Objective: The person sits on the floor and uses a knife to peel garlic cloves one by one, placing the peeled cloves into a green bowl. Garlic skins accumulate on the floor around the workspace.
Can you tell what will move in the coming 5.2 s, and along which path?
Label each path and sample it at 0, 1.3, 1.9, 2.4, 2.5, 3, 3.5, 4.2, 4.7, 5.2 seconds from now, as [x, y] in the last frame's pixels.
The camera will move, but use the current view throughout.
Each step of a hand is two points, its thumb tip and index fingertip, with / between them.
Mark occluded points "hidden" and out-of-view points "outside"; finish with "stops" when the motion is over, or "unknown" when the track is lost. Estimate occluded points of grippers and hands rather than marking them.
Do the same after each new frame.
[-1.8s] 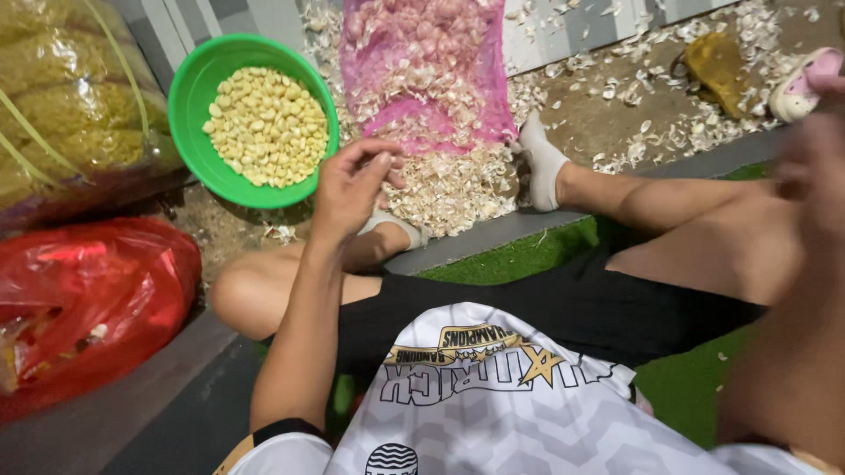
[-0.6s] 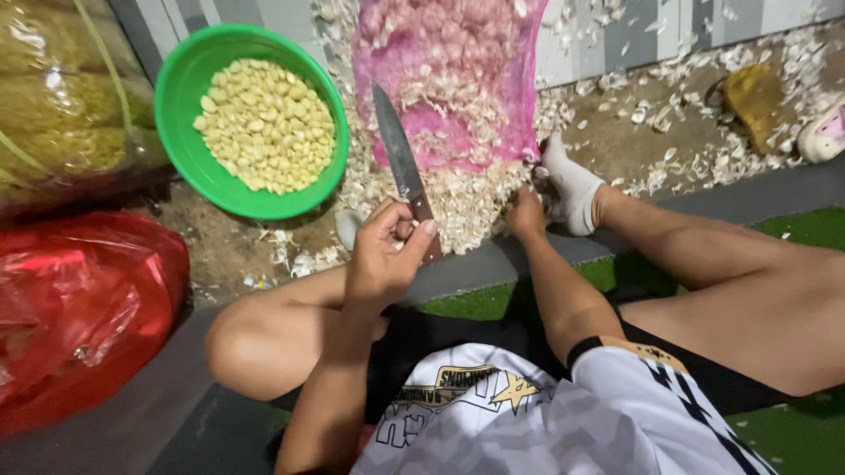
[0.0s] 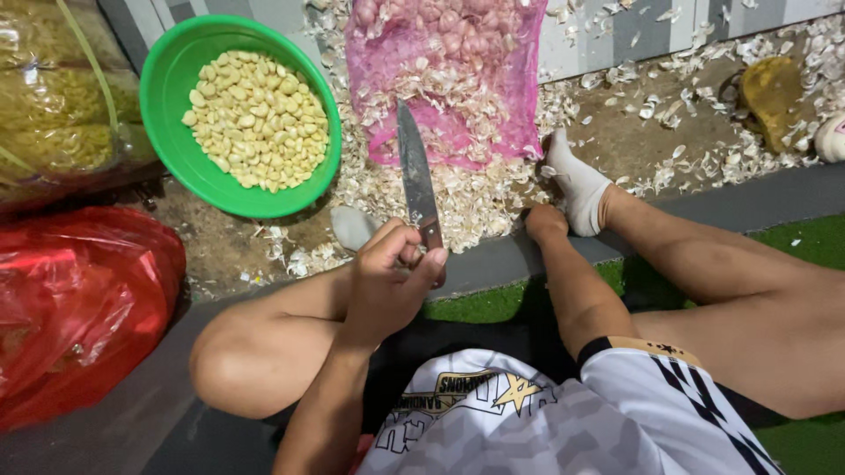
kitchen knife with brown handle: [420, 191] [337, 191] [356, 168] [391, 184] [387, 178] [535, 59] [378, 245] [371, 269] [367, 260] [368, 248]
garlic clove: hidden hidden [430, 171] [422, 260] [422, 262] [423, 272] [389, 257] [394, 244] [384, 243] [389, 248]
left hand: [441, 251]/[427, 256] [380, 248]/[363, 259] [365, 187]/[377, 191] [380, 186]/[411, 192] [401, 195]/[431, 198] [437, 239]/[445, 221] [382, 208]/[400, 180] [386, 226]/[379, 213] [377, 223]/[369, 219] [393, 235]/[373, 237]
right hand: [530, 210]/[533, 209] [517, 179]/[525, 174] [436, 171]/[433, 169] [424, 266]/[418, 248] [416, 257]/[417, 221] [564, 157]/[533, 154] [443, 298]/[400, 238] [429, 305]/[396, 249] [423, 300]/[390, 247] [428, 296]/[393, 242]

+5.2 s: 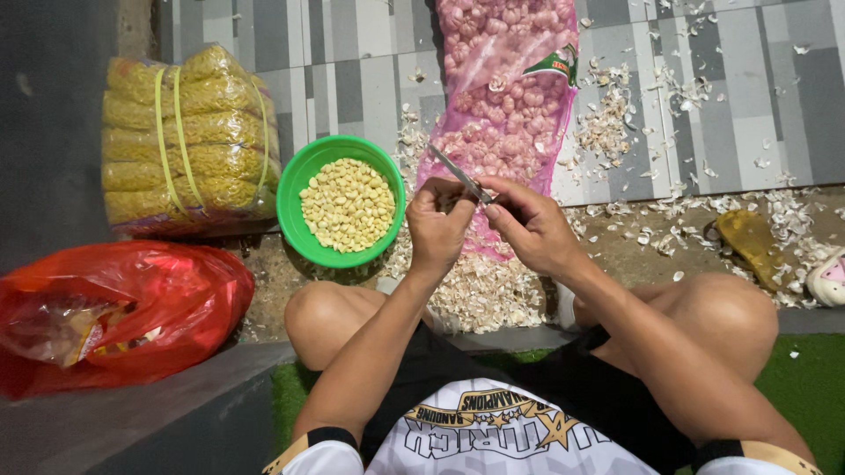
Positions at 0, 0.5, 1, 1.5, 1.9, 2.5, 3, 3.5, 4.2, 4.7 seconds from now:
left hand: [473, 192]/[465, 188] [476, 201]/[469, 202] [477, 199]/[478, 189] [476, 199]/[481, 179] [473, 197]/[470, 178] [471, 199]/[468, 183] [477, 198]/[475, 187] [477, 196]/[477, 187] [477, 198]/[473, 187] [477, 199]/[481, 191]
right hand: [488, 213]/[477, 181] [492, 210]/[480, 189] [501, 201]/[487, 186] [500, 207]/[488, 184] [506, 206]/[492, 183] [499, 210]/[488, 172] [499, 211]/[481, 187] [503, 205]/[485, 186] [497, 210]/[482, 187] [496, 207]/[480, 184]

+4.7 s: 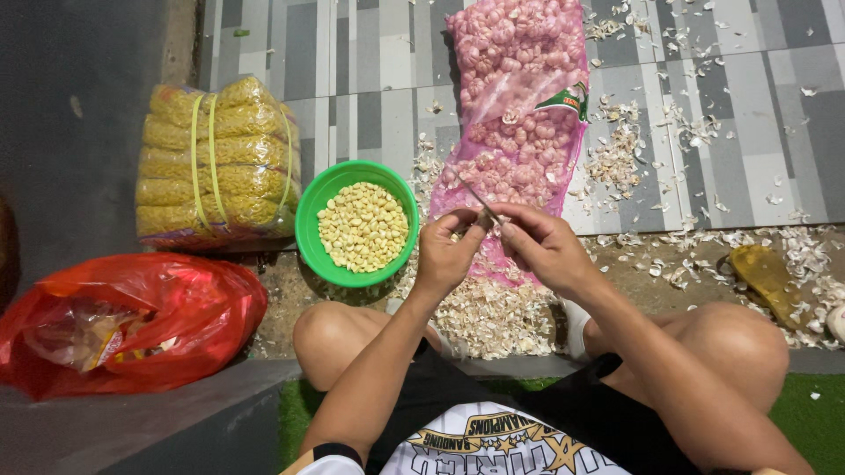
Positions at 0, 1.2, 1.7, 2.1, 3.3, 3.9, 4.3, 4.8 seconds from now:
kitchen knife with brown handle: [485, 207] [475, 214] [472, 226] [476, 222] [472, 218] [468, 219] [465, 219] [476, 225]
garlic clove: [488, 220] [433, 240] [468, 255] [475, 243] [476, 223] [472, 220] [472, 222] [482, 236]
left hand: [486, 222]/[490, 215] [431, 222]/[440, 190] [473, 228]/[480, 190] [478, 234]/[483, 199] [476, 229]/[474, 224] [469, 229]/[465, 218] [471, 232]/[468, 223] [477, 239]/[476, 231]
right hand: [504, 231]/[489, 208] [504, 237]/[492, 227] [496, 243]/[476, 234] [500, 238]/[479, 234] [495, 248]/[481, 217] [494, 252]/[478, 219] [494, 253]/[479, 222] [494, 249]/[486, 225]

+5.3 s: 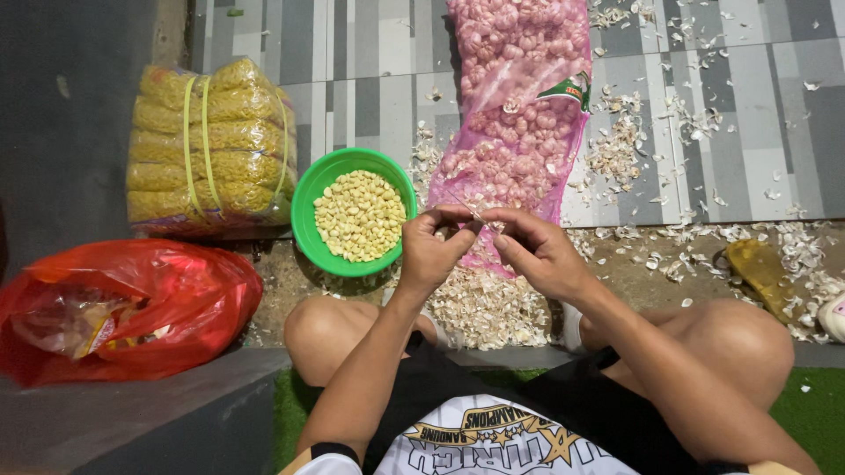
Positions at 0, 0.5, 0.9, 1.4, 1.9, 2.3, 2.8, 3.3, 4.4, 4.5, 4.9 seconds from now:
garlic clove: [477, 218] [475, 218] [476, 218] [476, 219] [471, 216] [471, 218] [471, 217] [471, 216] [472, 218] [474, 217] [373, 203]
left hand: [474, 228]/[472, 216] [472, 224]/[472, 214] [473, 226]/[473, 217] [476, 223]/[476, 215] [471, 221]/[471, 210] [473, 221]/[471, 213] [471, 223]/[470, 213] [472, 223]/[473, 207] [470, 222]/[473, 212] [469, 223]/[473, 210] [396, 198]/[383, 176]

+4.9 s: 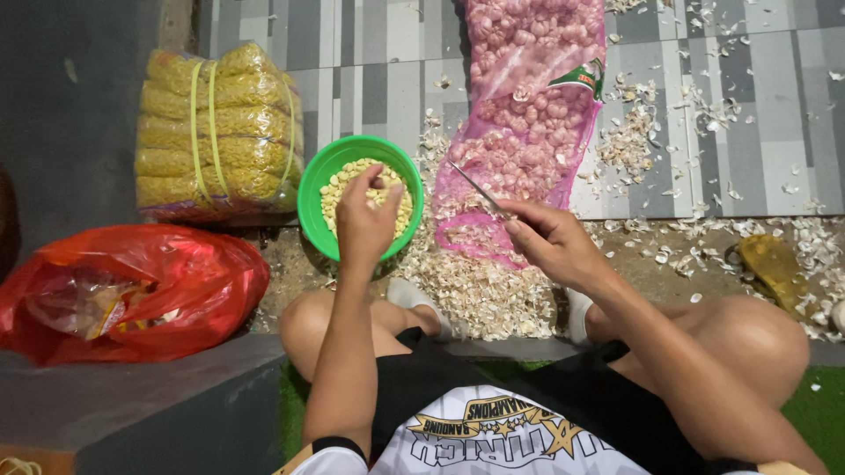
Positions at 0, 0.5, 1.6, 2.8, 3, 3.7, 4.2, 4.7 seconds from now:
kitchen knife with brown handle: [488, 198] [491, 198] [514, 214] [511, 186] [532, 174] [487, 171] [480, 178] [478, 193]
garlic clove: hidden [459, 208] [366, 195] [497, 216] [497, 214] [468, 178] [479, 179] [478, 186]
left hand: [402, 191]/[390, 168] [464, 219]/[460, 179] [385, 198]/[380, 171] [496, 201]/[503, 209] [488, 191]/[499, 212] [457, 177]/[477, 169] [468, 188]/[473, 163] [468, 188]/[477, 175]
right hand: [509, 228]/[494, 213] [502, 232]/[495, 206] [510, 225]/[499, 199] [506, 221]/[507, 208] [511, 217]/[512, 209] [510, 210]/[496, 176] [505, 218]/[492, 176] [504, 227]/[491, 185]

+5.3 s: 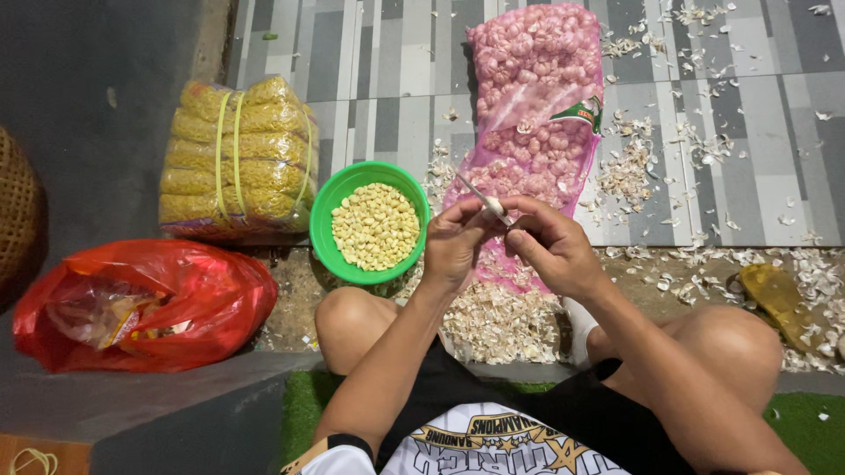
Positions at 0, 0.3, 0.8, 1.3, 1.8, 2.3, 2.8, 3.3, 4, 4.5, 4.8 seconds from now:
left hand: [492, 214]/[496, 200] [497, 228]/[495, 209] [485, 215]/[485, 195] [488, 213]/[489, 197] [485, 216]/[485, 194] [485, 213]/[487, 189] [487, 211]/[486, 193] [489, 209]/[492, 186] [486, 209]/[495, 186] [486, 210]/[490, 177] [480, 207]/[485, 171]

